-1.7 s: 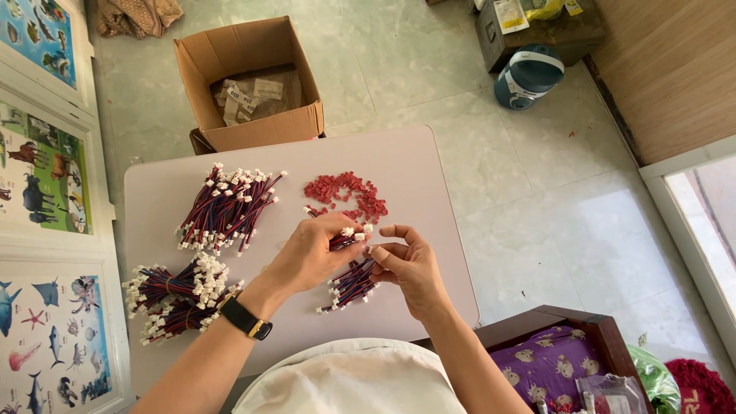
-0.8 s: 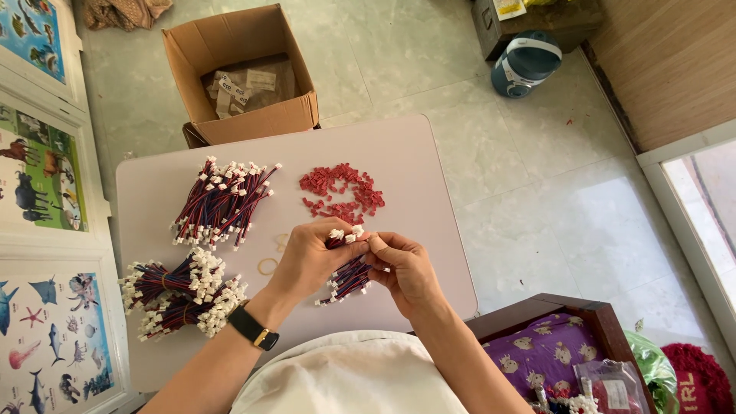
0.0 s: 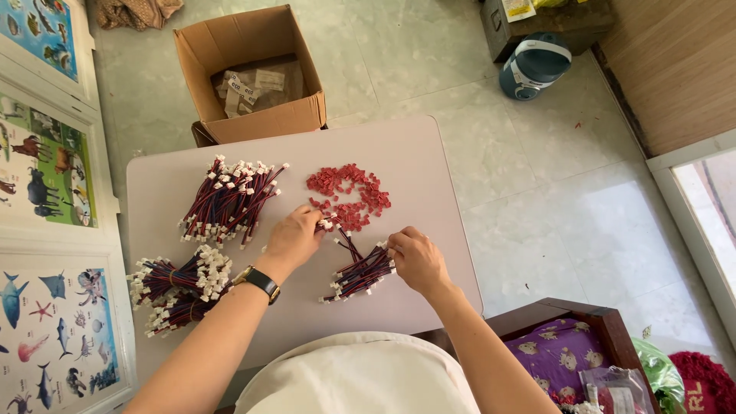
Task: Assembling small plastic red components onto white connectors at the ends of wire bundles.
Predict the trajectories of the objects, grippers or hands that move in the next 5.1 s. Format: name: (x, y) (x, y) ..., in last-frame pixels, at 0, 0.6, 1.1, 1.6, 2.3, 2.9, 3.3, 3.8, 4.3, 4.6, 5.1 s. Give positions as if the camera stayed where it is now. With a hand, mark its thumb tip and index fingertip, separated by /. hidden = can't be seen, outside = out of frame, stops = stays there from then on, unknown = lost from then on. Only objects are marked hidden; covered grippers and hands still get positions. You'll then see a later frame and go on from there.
bunch of wires with white connectors: (323, 224) (359, 234) (351, 237) (353, 251) (317, 209) (309, 202) (333, 219) (342, 232) (346, 238) (343, 246) (291, 187)
wire with white connectors: hidden hidden hidden hidden hidden (371, 257) (357, 240) (365, 230) (369, 233) (366, 241) hidden
left hand: (322, 234)/(320, 224) (375, 243)/(375, 234) (380, 249)/(380, 239) (381, 256)/(380, 252) (309, 216)/(316, 205) (305, 210)/(307, 202) (364, 218)/(349, 239) (362, 231)/(363, 240) (369, 239)/(371, 241) (366, 248)/(363, 253) (309, 199)/(300, 199)
right hand: (393, 252)/(390, 249) (386, 246)/(393, 237) (387, 237)/(385, 243) (386, 246)/(386, 251) (386, 252)/(380, 245) (393, 250)/(387, 246) (369, 234)/(367, 236) (377, 227)/(370, 231) (376, 231)/(372, 241) (375, 238)/(368, 246) (391, 249)/(384, 240)

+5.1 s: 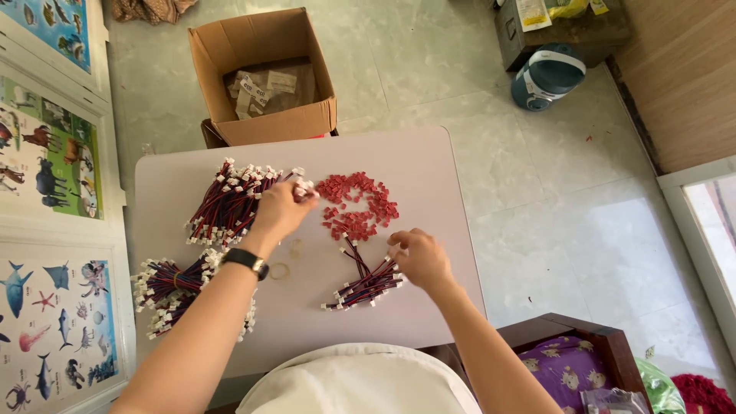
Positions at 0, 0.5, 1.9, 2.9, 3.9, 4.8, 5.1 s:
bunch of wires with white connectors: (299, 187) (323, 195) (354, 241) (324, 251) (315, 225) (335, 237) (324, 235)
wire with white connectors: hidden (364, 267) (373, 255) (348, 246) hidden hidden hidden
wire with white connectors: hidden hidden hidden hidden (375, 275) (359, 243) (353, 236)
left hand: (317, 201)/(308, 201) (326, 203)/(316, 204) (371, 243)/(364, 260) (338, 255)/(325, 270) (318, 237)/(312, 235) (356, 244)/(343, 261) (352, 238)/(337, 261)
right hand: (397, 254)/(390, 246) (387, 258)/(386, 251) (379, 242)/(373, 245) (355, 238)/(354, 245) (393, 265)/(386, 260) (367, 234)/(363, 238) (360, 236)/(356, 234)

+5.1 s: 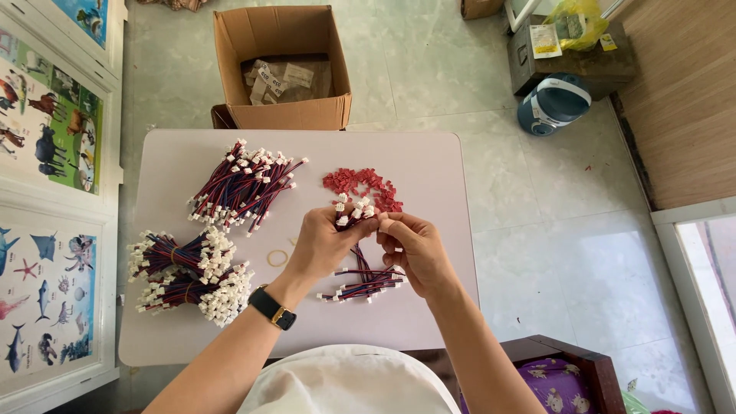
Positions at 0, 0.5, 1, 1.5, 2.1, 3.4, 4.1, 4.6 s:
bunch of wires with white connectors: (351, 213) (357, 213) (361, 207) (335, 201) (347, 207) (329, 212) (346, 225) (343, 222)
wire with white connectors: hidden hidden hidden hidden (364, 254) (369, 234) (378, 230) (372, 229)
left hand: (379, 220)/(361, 241) (384, 230)/(347, 238) (369, 217)/(356, 230) (338, 215)/(329, 210) (372, 221)/(361, 225) (368, 205)/(349, 224) (373, 235)/(370, 236) (375, 235)/(362, 245)
right hand: (382, 222)/(376, 221) (385, 218)/(379, 224) (387, 231)/(384, 238) (402, 272)/(394, 250) (382, 226)/(380, 229) (373, 238)/(375, 229) (387, 229)/(385, 225) (380, 226)/(376, 228)

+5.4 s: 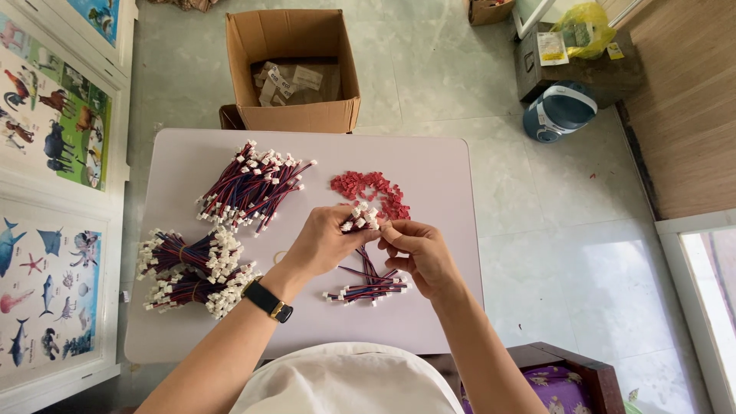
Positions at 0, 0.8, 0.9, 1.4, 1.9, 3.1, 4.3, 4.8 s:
wire with white connectors: hidden hidden hidden (385, 279) (370, 238) (382, 228) hidden hidden
wire with white connectors: hidden hidden hidden hidden hidden hidden (367, 253) (389, 223)
left hand: (381, 233)/(356, 244) (378, 231)/(366, 238) (371, 230)/(361, 227) (343, 232)/(337, 225) (371, 227)/(364, 230) (379, 232)/(361, 242) (372, 240)/(358, 248) (386, 227)/(354, 246)
right hand: (384, 227)/(380, 229) (388, 223)/(382, 227) (381, 227)/(380, 229) (397, 277)/(399, 273) (379, 224)/(372, 232) (387, 222)/(380, 228) (387, 241)/(386, 239) (393, 220)/(388, 221)

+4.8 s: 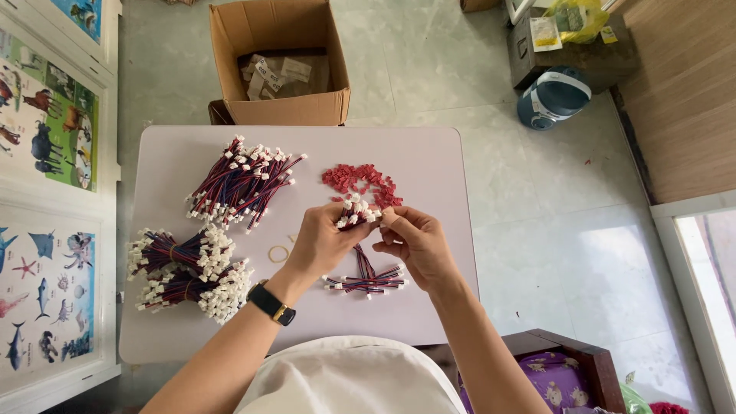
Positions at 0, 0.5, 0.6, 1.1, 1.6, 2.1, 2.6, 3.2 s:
bunch of wires with white connectors: (354, 214) (355, 216) (353, 216) (360, 220) (345, 217) (337, 213) (356, 222) (368, 225)
wire with white connectors: hidden hidden hidden hidden (383, 279) (379, 256) (380, 235) (390, 228)
left hand: (377, 221)/(345, 241) (372, 226)/(341, 243) (372, 225)/(346, 243) (374, 222)/(364, 228) (348, 231)/(339, 229) (344, 229)/(341, 224) (375, 232)/(358, 240) (387, 241)/(392, 226)
right hand: (385, 215)/(380, 216) (380, 215)/(372, 224) (378, 215)/(372, 224) (382, 214)/(375, 220) (408, 276)/(407, 274) (399, 250)/(396, 245) (385, 238)/(390, 217) (396, 229)/(392, 236)

